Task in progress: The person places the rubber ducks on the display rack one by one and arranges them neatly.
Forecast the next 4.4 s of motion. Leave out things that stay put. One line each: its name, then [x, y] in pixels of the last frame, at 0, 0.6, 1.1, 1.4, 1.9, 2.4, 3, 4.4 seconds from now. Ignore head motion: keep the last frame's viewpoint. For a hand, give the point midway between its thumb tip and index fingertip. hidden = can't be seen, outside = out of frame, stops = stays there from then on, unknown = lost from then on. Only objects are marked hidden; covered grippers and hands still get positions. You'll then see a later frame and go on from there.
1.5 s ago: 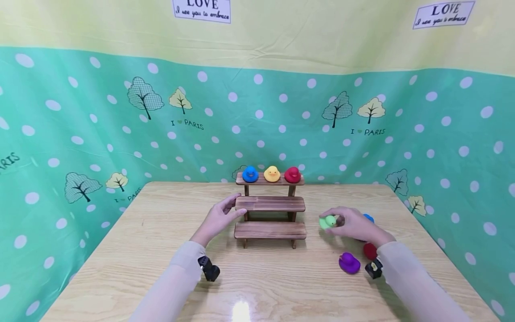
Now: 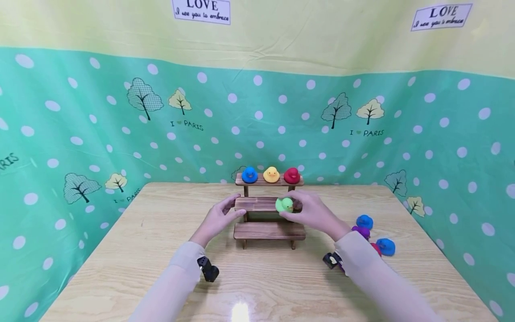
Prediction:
green rubber duck: [284, 206] [256, 201] [251, 202] stops
right hand: [277, 208] [248, 202] [243, 201] [241, 201] [241, 201] [247, 202] [262, 206] [320, 234]

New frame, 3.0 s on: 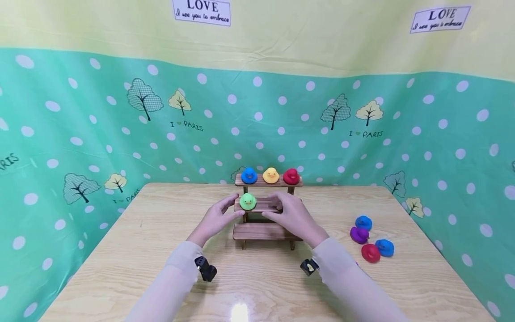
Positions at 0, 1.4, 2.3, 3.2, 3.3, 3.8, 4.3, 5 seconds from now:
purple rubber duck: [348, 264] [348, 264] [347, 262] [345, 261] [345, 261] [339, 256] [327, 245] [305, 219]
right hand: [262, 207] [319, 234] [339, 263] [336, 265] [335, 265] [331, 260] [320, 248] [300, 222]

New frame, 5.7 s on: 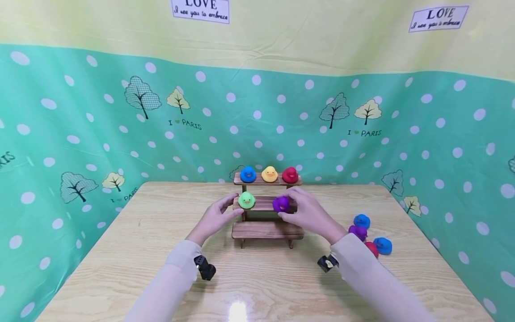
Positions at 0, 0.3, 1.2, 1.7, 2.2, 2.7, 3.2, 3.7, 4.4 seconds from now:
purple rubber duck: [282, 205] [275, 202] [269, 201] stops
right hand: [276, 208] [269, 205] [264, 202] [264, 202] [270, 203] [282, 207] [300, 211] [323, 215] [349, 227]

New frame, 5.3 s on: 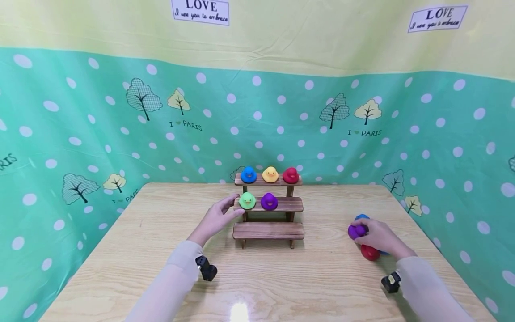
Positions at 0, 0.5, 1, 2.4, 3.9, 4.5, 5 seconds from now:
purple rubber duck: [357, 232] [356, 231] [355, 229] [316, 208] [291, 202] stops
right hand: [352, 234] [351, 233] [350, 232] [310, 210] [286, 204] [288, 204] [296, 207]

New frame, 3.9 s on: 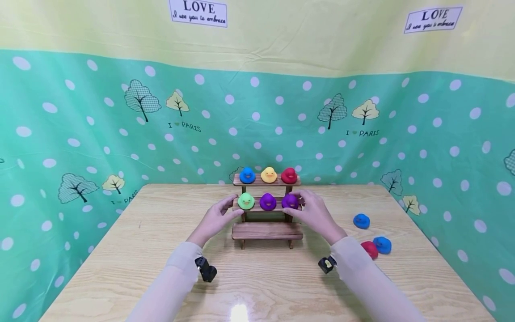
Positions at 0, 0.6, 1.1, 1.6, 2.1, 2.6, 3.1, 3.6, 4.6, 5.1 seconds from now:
blue rubber duck: [361, 221] [361, 221] [361, 221] [361, 221] [361, 221] [361, 221] [361, 221] [361, 220] [360, 218] [351, 214]
right hand: [285, 204] [286, 204] [294, 206] [316, 208] [346, 211] [357, 215] [358, 218] [359, 222] [358, 219] [347, 215]

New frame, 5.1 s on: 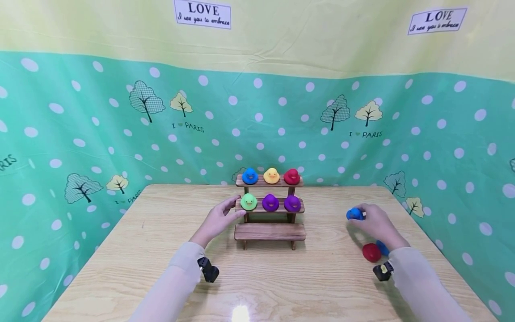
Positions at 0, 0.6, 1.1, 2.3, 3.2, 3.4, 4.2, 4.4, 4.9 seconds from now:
blue rubber duck: [355, 215] [336, 217] [322, 220] [279, 234] [250, 230] stops
right hand: [350, 217] [332, 219] [318, 224] [274, 235] [246, 232] [244, 232] [247, 233] [252, 234] [270, 236]

